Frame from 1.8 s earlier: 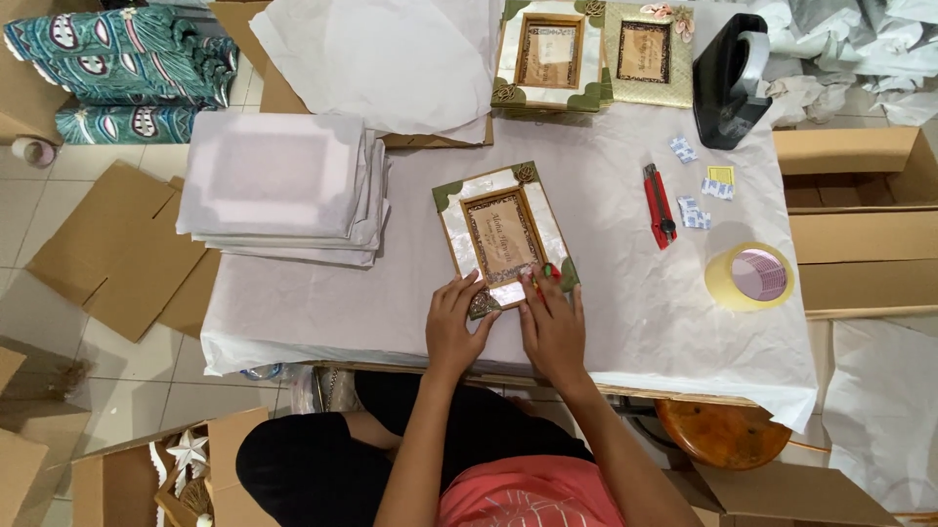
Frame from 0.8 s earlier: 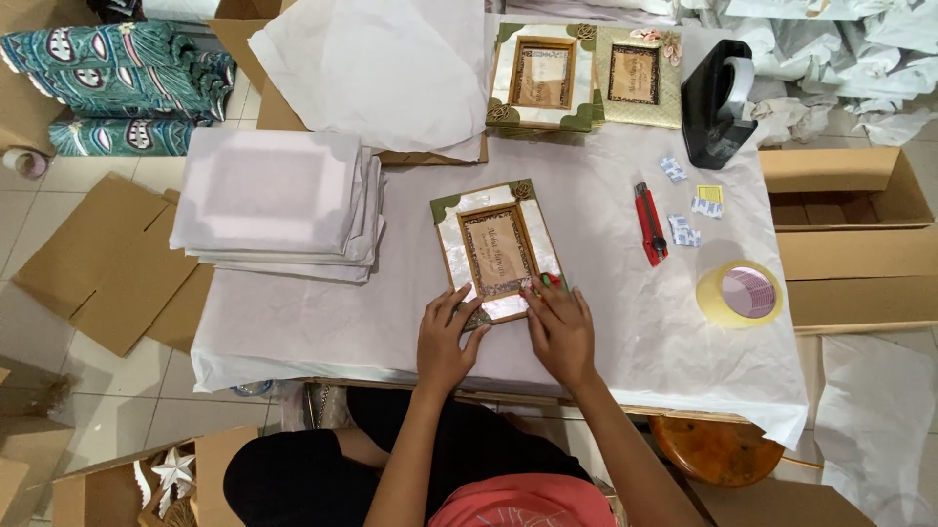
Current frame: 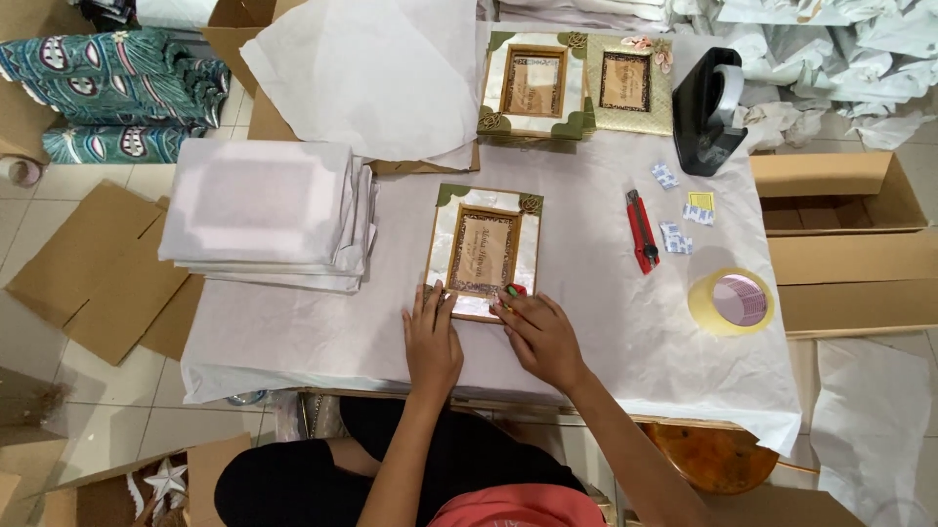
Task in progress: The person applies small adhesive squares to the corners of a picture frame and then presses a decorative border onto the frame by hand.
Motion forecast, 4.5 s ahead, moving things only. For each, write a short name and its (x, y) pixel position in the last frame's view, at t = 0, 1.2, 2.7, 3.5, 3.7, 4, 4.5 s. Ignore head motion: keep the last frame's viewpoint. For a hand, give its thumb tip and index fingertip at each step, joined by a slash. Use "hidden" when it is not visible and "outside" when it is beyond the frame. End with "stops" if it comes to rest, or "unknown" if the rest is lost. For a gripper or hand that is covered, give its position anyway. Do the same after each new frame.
small red cloth: (516, 293) (525, 274) (511, 280) (500, 271) (496, 274) (494, 281) (503, 304)
left hand: (445, 324)/(455, 295) (528, 337)/(465, 288) (513, 336)/(466, 290) (502, 327)/(459, 283) (492, 331)/(454, 280) (476, 337)/(451, 275) (486, 353)/(439, 282)
right hand: (505, 326)/(491, 308) (522, 304)/(505, 283) (509, 313)/(493, 296) (497, 305)/(484, 286) (492, 308)/(478, 289) (488, 311)/(473, 293) (499, 337)/(485, 314)

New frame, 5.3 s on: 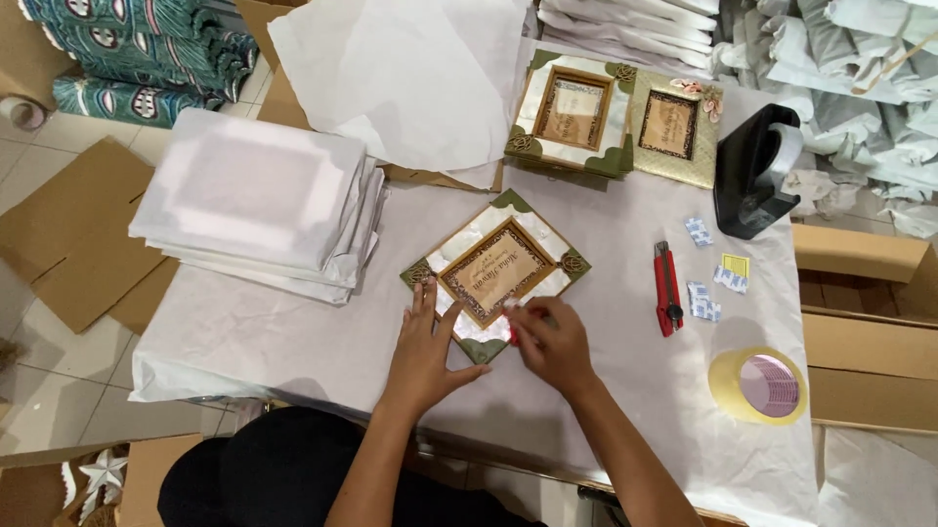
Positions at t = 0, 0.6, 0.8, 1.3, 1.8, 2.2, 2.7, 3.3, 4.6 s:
small red cloth: (516, 326) (519, 315) (510, 318) (534, 300) (507, 343) (524, 317) (523, 324) (501, 325) (506, 330)
right hand: (512, 323)/(509, 315) (516, 320)/(508, 313) (509, 333)/(500, 324) (538, 303)/(531, 291) (504, 332)/(498, 329) (530, 308)/(517, 300) (533, 315)/(515, 305) (508, 342)/(491, 336) (513, 328)/(496, 323)

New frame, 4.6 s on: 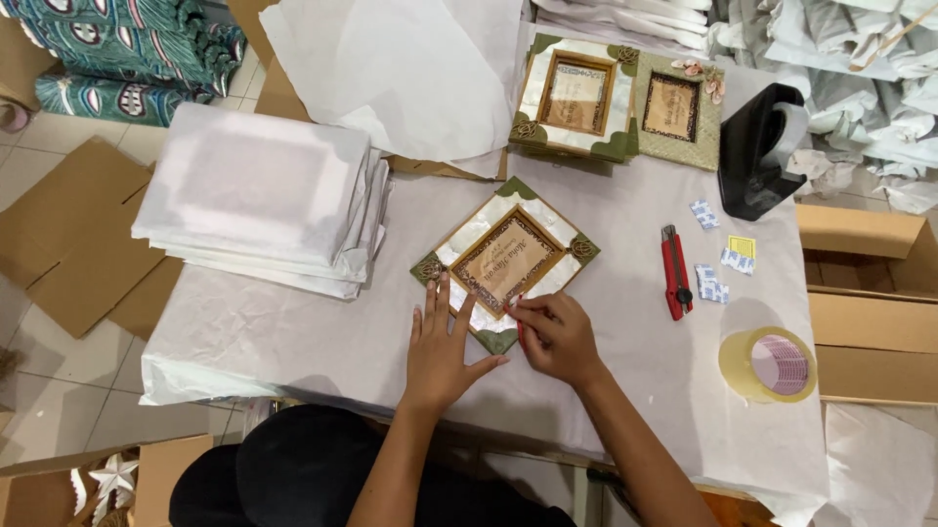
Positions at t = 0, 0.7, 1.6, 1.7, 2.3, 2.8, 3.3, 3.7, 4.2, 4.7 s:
small red cloth: (519, 321) (526, 298) hidden hidden (513, 328) (541, 294) (565, 264) (552, 286) (534, 316) hidden
right hand: (526, 318)/(508, 314) (535, 303)/(517, 294) (552, 293)/(537, 283) (544, 298)/(529, 290) (517, 332)/(503, 323) (552, 294)/(537, 287) (570, 288)/(555, 267) (548, 299)/(532, 287) (506, 330)/(501, 310) (536, 296)/(528, 286)

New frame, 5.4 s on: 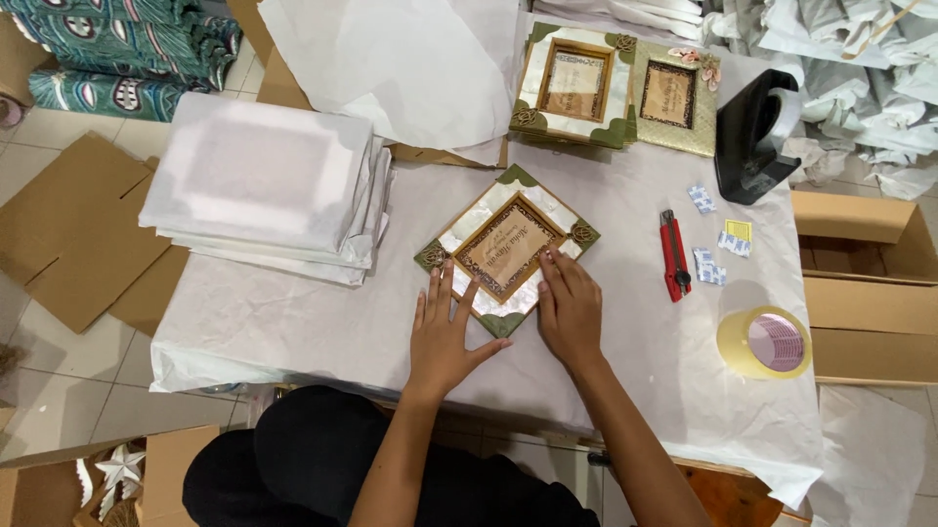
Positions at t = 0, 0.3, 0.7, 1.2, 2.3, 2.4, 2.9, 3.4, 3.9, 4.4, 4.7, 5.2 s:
right hand: (545, 282)/(541, 254) (520, 311)/(509, 282) (527, 294)/(522, 264) (552, 265)/(555, 236) (521, 314)/(509, 282) (522, 310)/(511, 280) (538, 288)/(532, 258) (540, 285)/(537, 255) (525, 314)/(509, 286) (542, 283)/(538, 255) (559, 271)/(564, 239) (542, 283)/(540, 253)

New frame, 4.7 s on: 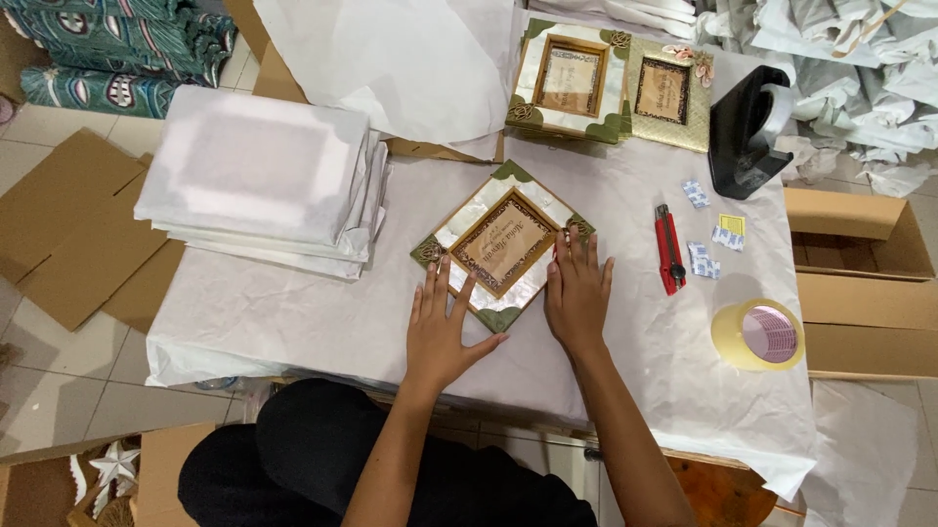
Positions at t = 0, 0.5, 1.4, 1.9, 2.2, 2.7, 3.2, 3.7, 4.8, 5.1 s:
right hand: (555, 265)/(559, 233) (538, 277)/(535, 247) (523, 300)/(511, 270) (541, 275)/(538, 247) (553, 262)/(552, 234) (537, 282)/(536, 251) (524, 301)/(517, 266) (535, 279)/(533, 251) (522, 299)/(519, 266) (509, 319)/(504, 282)

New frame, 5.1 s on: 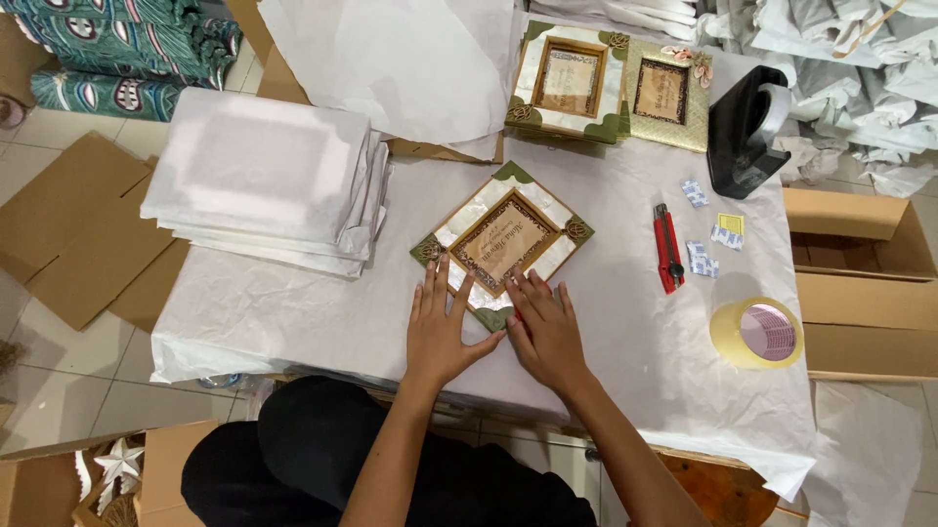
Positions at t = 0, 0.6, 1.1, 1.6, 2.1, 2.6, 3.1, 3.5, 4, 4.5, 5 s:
small red cloth: (517, 315) hidden hidden hidden (516, 313) (525, 301) (534, 290) (541, 281) (536, 282) (518, 293) (543, 256)
right hand: (509, 317)/(504, 281) (507, 317)/(496, 284) (537, 273)/(534, 247) (538, 275)/(538, 244) (506, 315)/(505, 276) (509, 306)/(508, 274) (523, 290)/(508, 292) (559, 260)/(548, 258) (539, 279)/(535, 268) (526, 289)/(518, 287) (552, 251)/(543, 246)

